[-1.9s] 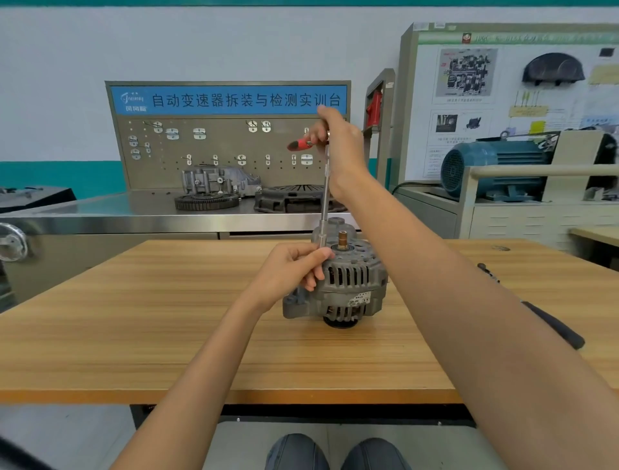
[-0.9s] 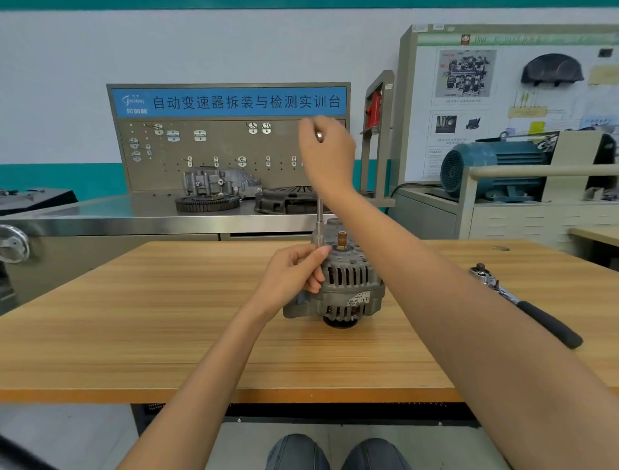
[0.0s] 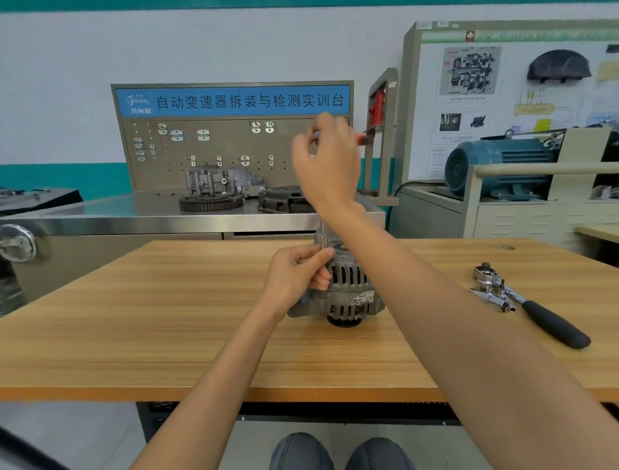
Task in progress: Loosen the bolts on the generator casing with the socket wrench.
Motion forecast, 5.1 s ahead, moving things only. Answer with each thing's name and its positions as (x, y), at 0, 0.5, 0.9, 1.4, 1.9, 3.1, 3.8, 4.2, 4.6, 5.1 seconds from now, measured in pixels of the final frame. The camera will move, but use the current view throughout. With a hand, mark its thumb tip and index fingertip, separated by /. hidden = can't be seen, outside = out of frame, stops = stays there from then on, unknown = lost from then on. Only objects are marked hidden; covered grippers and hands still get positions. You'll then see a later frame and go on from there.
small red-handled ratchet wrench: (352, 139) (328, 135) (309, 140) (300, 141) (306, 139) (323, 136) (355, 134) (321, 134) (305, 128) (308, 143)
long steel socket extension rod: (322, 228) (324, 219) (327, 195) (323, 197) (325, 197) (326, 202) (323, 224) (324, 206) (320, 196) (329, 196)
right hand: (308, 134)/(307, 146) (316, 124)/(310, 141) (329, 116)/(323, 130) (315, 116)/(314, 132) (319, 115)/(317, 134) (308, 127)/(308, 143) (298, 117)/(303, 143) (308, 116)/(308, 141) (303, 120)/(296, 130) (319, 132)/(305, 132)

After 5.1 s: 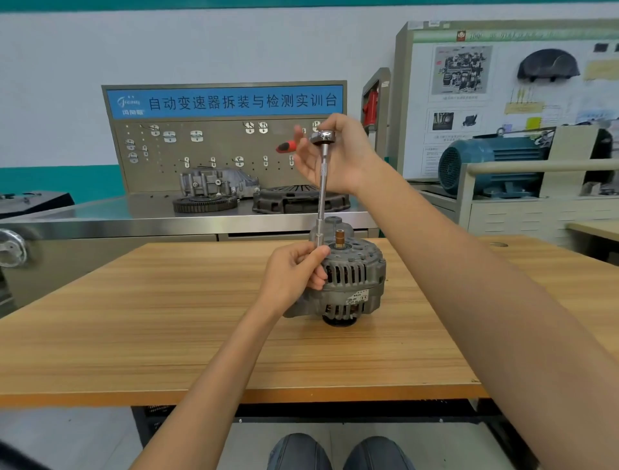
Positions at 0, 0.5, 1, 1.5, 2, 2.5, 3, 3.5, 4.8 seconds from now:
small red-handled ratchet wrench: (300, 143) (393, 148) (304, 145) (348, 142) (324, 134) (364, 141) (385, 146) (379, 138) (422, 216)
long steel socket extension rod: (322, 196) (325, 214) (318, 196) stops
right hand: (311, 132)/(297, 132) (340, 133)/(357, 143) (295, 135)/(286, 125) (319, 130)/(317, 150) (324, 114)/(322, 128) (315, 122)/(319, 141) (331, 135)/(329, 146) (325, 137)/(325, 141) (385, 189)/(383, 200)

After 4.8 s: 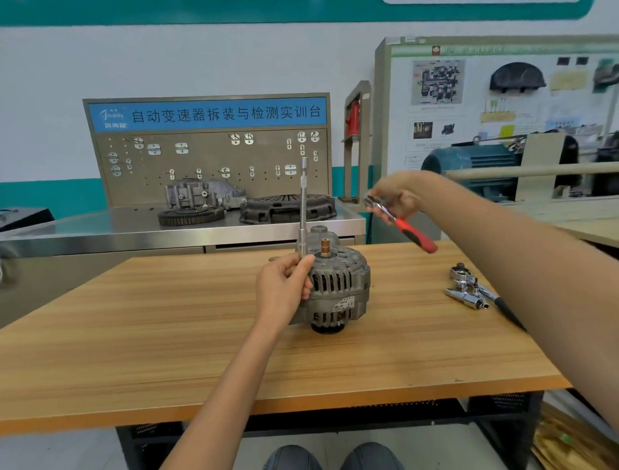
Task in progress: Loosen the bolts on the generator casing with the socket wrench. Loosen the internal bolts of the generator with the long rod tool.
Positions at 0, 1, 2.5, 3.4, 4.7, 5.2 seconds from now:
small red-handled ratchet wrench: (399, 224) hidden (447, 311) stops
left hand: (309, 256)/(316, 266) (308, 256)/(315, 260) (309, 257)/(313, 250) (309, 255)/(309, 238) (307, 255)/(312, 252) (306, 251)/(313, 246)
right hand: (367, 198)/(365, 208) (438, 301)/(428, 287) (297, 232)/(293, 232) (301, 215)/(291, 225) (303, 217)/(284, 217) (304, 220)/(291, 222)

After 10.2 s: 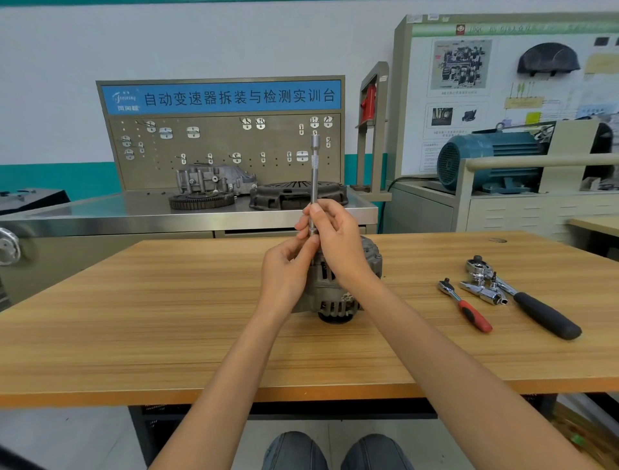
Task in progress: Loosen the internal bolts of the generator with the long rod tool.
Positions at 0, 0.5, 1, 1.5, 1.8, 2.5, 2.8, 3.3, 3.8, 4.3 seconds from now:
long steel socket extension rod: (314, 187) (312, 187) (313, 187) (314, 187) (312, 187) (315, 186) (312, 187) (321, 187) (333, 187) (327, 196)
left hand: (315, 232)/(326, 230) (320, 237)/(317, 228) (317, 234)/(319, 227) (317, 239)/(313, 234) (316, 237)/(318, 229) (317, 239)/(315, 232) (317, 241)/(320, 233) (321, 245)/(318, 240) (324, 244)/(321, 242) (325, 232)/(310, 237)
right hand: (311, 205)/(300, 210) (314, 206)/(298, 214) (308, 206)/(303, 209) (306, 206)/(305, 205) (311, 205)/(299, 205) (303, 207)/(299, 204) (309, 204)/(296, 206) (320, 199)/(302, 204) (333, 200)/(319, 204) (329, 204)/(315, 209)

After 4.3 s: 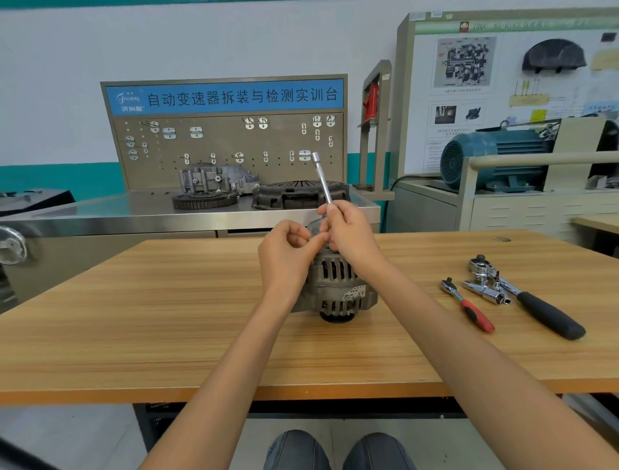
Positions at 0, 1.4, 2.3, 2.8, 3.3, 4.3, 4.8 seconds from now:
long steel socket extension rod: (328, 196) (374, 191) (379, 194) (354, 205) (335, 207) (326, 204) (337, 204)
left hand: (326, 231)/(311, 237) (267, 250)/(266, 253) (340, 260)/(337, 239) (316, 249)/(320, 241) (297, 244)/(310, 235) (326, 244)/(338, 237) (333, 243)/(342, 236)
right hand: (330, 204)/(317, 208) (370, 196)/(356, 195) (375, 197)/(360, 196) (351, 211)/(341, 212) (329, 212)/(320, 216) (321, 213)/(314, 218) (330, 214)/(320, 219)

